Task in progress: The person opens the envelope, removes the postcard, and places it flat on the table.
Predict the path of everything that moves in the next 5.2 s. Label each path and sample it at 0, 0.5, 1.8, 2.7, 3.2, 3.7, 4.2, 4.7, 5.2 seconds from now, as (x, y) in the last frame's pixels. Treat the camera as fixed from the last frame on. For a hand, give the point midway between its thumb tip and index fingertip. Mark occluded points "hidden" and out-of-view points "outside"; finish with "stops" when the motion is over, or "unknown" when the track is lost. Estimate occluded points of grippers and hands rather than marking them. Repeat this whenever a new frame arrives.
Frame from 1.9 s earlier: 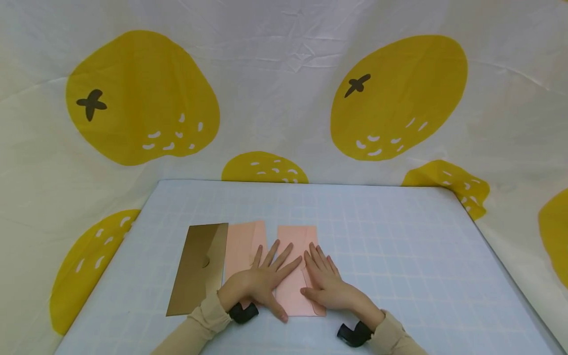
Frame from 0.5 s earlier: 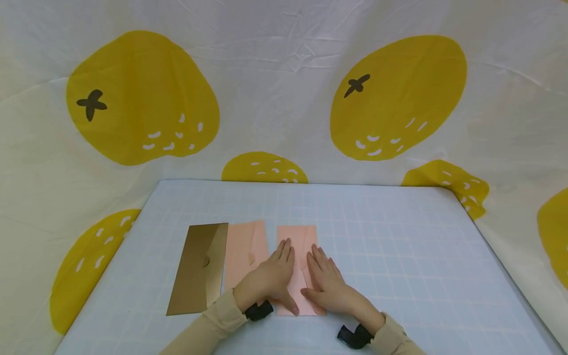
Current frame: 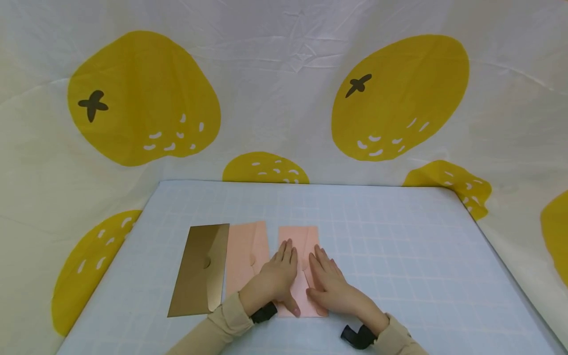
left hand: (297, 283) (297, 283) (297, 284) (321, 271) (321, 266) stops
right hand: (309, 274) (317, 267) (331, 261) unknown

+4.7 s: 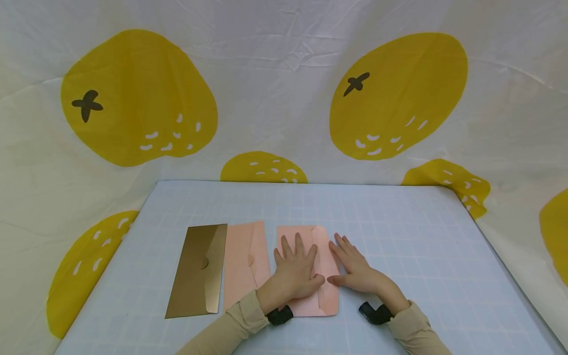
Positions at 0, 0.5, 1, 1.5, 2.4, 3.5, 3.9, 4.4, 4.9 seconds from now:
right hand: (330, 262) (330, 262) (330, 261) (326, 263) (314, 277) (318, 278) (318, 275) (329, 277) (324, 274)

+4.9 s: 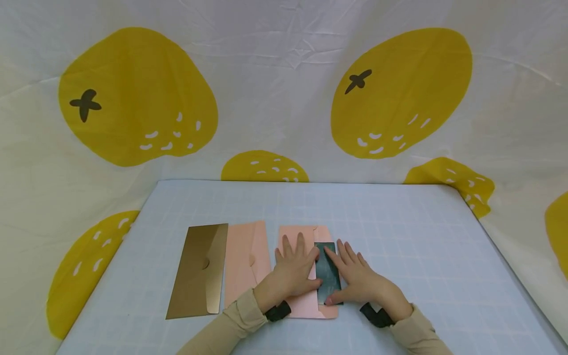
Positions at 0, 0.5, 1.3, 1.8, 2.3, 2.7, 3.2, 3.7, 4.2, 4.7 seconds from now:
dark green postcard: (326, 273) (327, 274) (330, 274) (330, 273) (331, 271) (335, 269) (352, 270) (367, 272) stops
right hand: (326, 274) (330, 278) (334, 250) (338, 251) (341, 256) (349, 256) (364, 256) (379, 259) stops

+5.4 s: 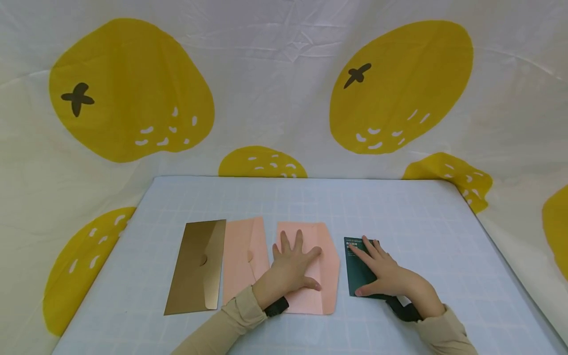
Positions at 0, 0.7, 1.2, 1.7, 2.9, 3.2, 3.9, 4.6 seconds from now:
pink envelope: (298, 266) (298, 267) (297, 267) (301, 265) (330, 241) (340, 234) (353, 224) (357, 223)
dark green postcard: (367, 267) (366, 267) (365, 268) (367, 267) (402, 238) (411, 232) (420, 226) (421, 226)
left hand: (320, 271) (310, 280) (309, 288) (312, 285) (342, 257) (353, 249) (363, 242) (366, 246)
right hand: (353, 270) (354, 273) (356, 285) (360, 281) (400, 249) (410, 243) (417, 235) (420, 241)

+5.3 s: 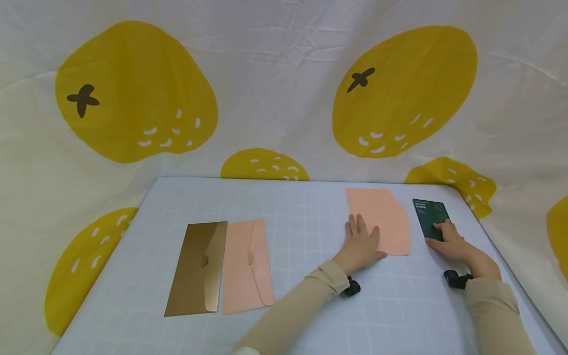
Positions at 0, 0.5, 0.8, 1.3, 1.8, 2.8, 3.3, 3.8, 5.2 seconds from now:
pink envelope: (247, 263) (247, 263) (247, 263) (247, 263) (247, 263) (247, 263) (247, 265) (247, 265) (262, 276)
left hand: (384, 242) (394, 241) (394, 240) (392, 240) (371, 233) (247, 263) (242, 271) (246, 273) (263, 287)
right hand: (434, 234) (441, 231) (441, 231) (442, 232) (429, 219) (291, 267) (257, 300) (257, 305) (270, 303)

